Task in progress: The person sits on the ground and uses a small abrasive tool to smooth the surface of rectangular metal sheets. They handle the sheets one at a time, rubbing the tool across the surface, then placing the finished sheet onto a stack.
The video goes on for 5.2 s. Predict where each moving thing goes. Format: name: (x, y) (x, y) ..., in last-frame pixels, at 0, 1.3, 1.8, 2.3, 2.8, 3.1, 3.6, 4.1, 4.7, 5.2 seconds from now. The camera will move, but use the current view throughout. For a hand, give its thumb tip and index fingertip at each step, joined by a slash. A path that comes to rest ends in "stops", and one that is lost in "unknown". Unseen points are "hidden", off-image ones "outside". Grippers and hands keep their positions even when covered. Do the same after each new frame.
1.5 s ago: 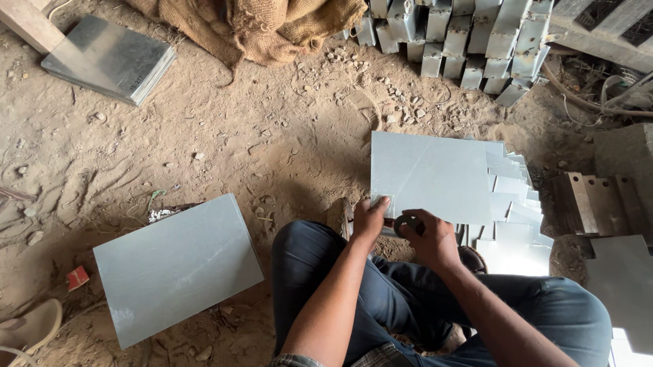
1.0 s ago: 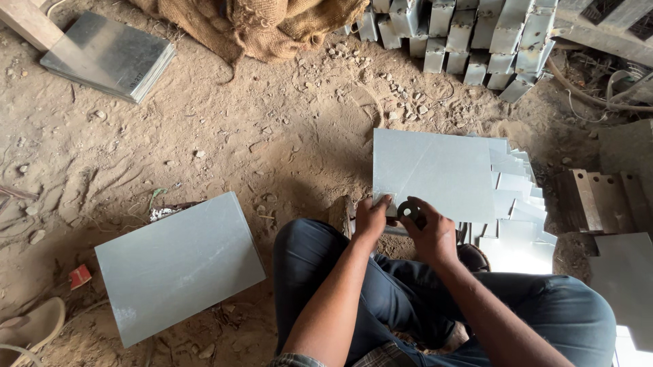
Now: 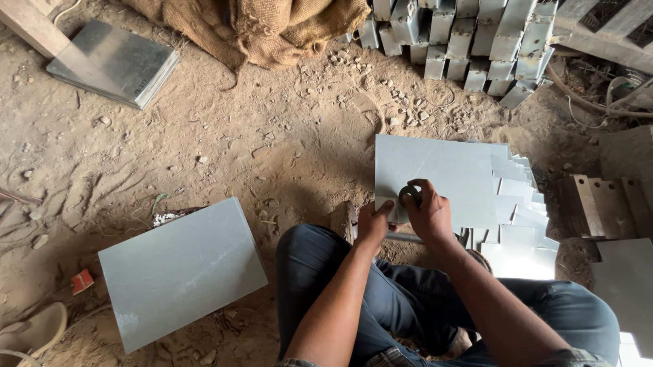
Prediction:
dark ring-shaped abrasive disc: (409, 197) (411, 222) (412, 216) (411, 214) (407, 192) (401, 237) (426, 270) (431, 259) (432, 260) (433, 265)
small square metal template: (387, 207) (387, 207) (387, 206) (387, 209) (382, 208) (383, 209) (380, 211) (371, 205) stops
left hand: (389, 201)/(397, 207) (391, 199)/(397, 212) (389, 199)/(394, 214) (391, 201)/(398, 209) (387, 200)/(397, 210) (387, 200)/(386, 218) (368, 195)/(372, 199) (367, 224)/(354, 208) (362, 219)/(353, 211) (361, 219)/(355, 214)
right hand: (407, 196)/(410, 185) (406, 222)/(410, 213) (407, 219)/(414, 203) (407, 217)/(413, 202) (403, 195)/(408, 181) (397, 239)/(398, 229) (420, 274)/(424, 255) (427, 264)/(429, 245) (430, 264)/(431, 244) (432, 269)/(434, 249)

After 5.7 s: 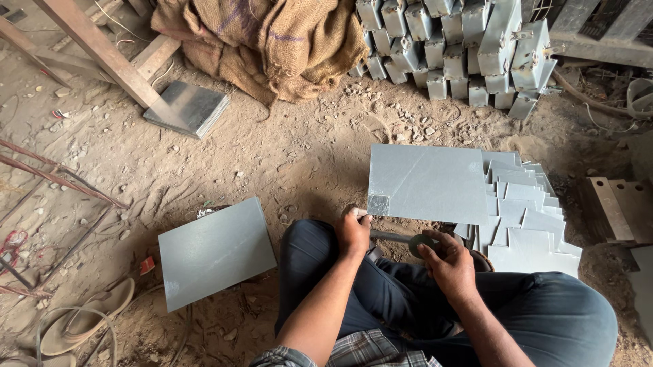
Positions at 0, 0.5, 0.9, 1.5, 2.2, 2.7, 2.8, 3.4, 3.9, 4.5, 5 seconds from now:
dark ring-shaped abrasive disc: (421, 246) (423, 245) (423, 245) (421, 246) (411, 204) (409, 199) (410, 212) (398, 185) (386, 184) stops
small square metal template: (379, 205) (379, 205) (379, 205) (380, 204) (391, 207) (393, 207) stops
left hand: (371, 216)/(366, 214) (371, 215)/(366, 216) (365, 217)/(360, 209) (378, 200)/(381, 204) (393, 199)/(400, 206) (397, 201)/(404, 208) (399, 201)/(403, 210) (398, 199)/(406, 206) stops
right hand: (419, 248)/(424, 233) (420, 247)/(426, 233) (420, 248)/(426, 233) (418, 248)/(423, 236) (412, 205)/(420, 192) (405, 200)/(410, 191) (406, 212)/(410, 204) (403, 186)/(398, 178) (386, 185)/(384, 181) stops

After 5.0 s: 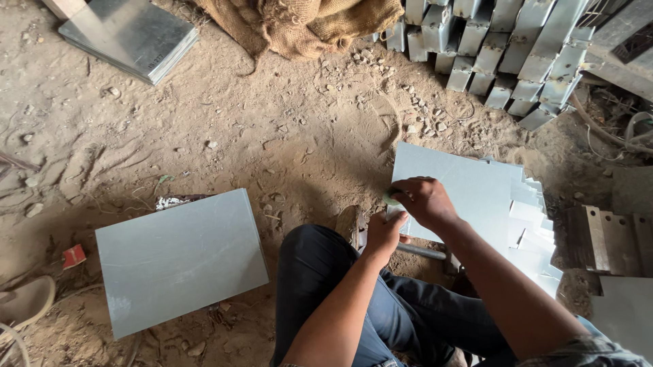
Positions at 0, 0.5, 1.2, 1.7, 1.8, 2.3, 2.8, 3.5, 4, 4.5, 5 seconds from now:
dark ring-shaped abrasive disc: (394, 193) (394, 194) (392, 194) (392, 197) (396, 198) (394, 197) (417, 205) (419, 212) (422, 231) (414, 239) (439, 275)
small square metal template: (396, 212) (396, 212) (395, 213) (394, 214) (394, 214) (391, 212) (391, 215) (392, 218) (393, 218) (390, 217) (380, 213)
left hand: (405, 213)/(409, 217) (403, 212)/(408, 218) (403, 213)/(409, 218) (402, 214)/(408, 216) (402, 213)/(407, 217) (399, 211)/(404, 216) (397, 210)/(402, 213) (399, 212)/(404, 217) (397, 209)/(398, 222) (398, 208)/(400, 220) (393, 218)/(386, 214)
right hand: (394, 194)/(391, 190) (396, 195)/(392, 189) (392, 197)/(390, 192) (395, 199)/(395, 191) (401, 201)/(401, 193) (397, 200)/(397, 192) (415, 208)/(423, 195) (416, 213)/(424, 202) (419, 232)/(425, 219) (413, 241)/(418, 231) (431, 274)/(434, 257)

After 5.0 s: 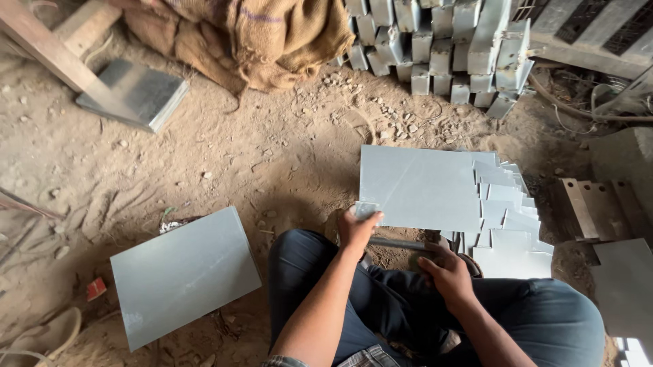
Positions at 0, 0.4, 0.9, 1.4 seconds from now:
dark ring-shaped abrasive disc: (430, 262) (422, 247) (434, 244) (427, 253)
small square metal template: (367, 212) (347, 208) (375, 242) (359, 202)
left hand: (380, 214)/(374, 212) (355, 210)/(356, 210) (382, 241)/(382, 237) (363, 200)/(351, 188)
right hand: (420, 261)/(424, 246) (424, 249)/(426, 232) (438, 240)/(442, 223) (433, 247)/(435, 249)

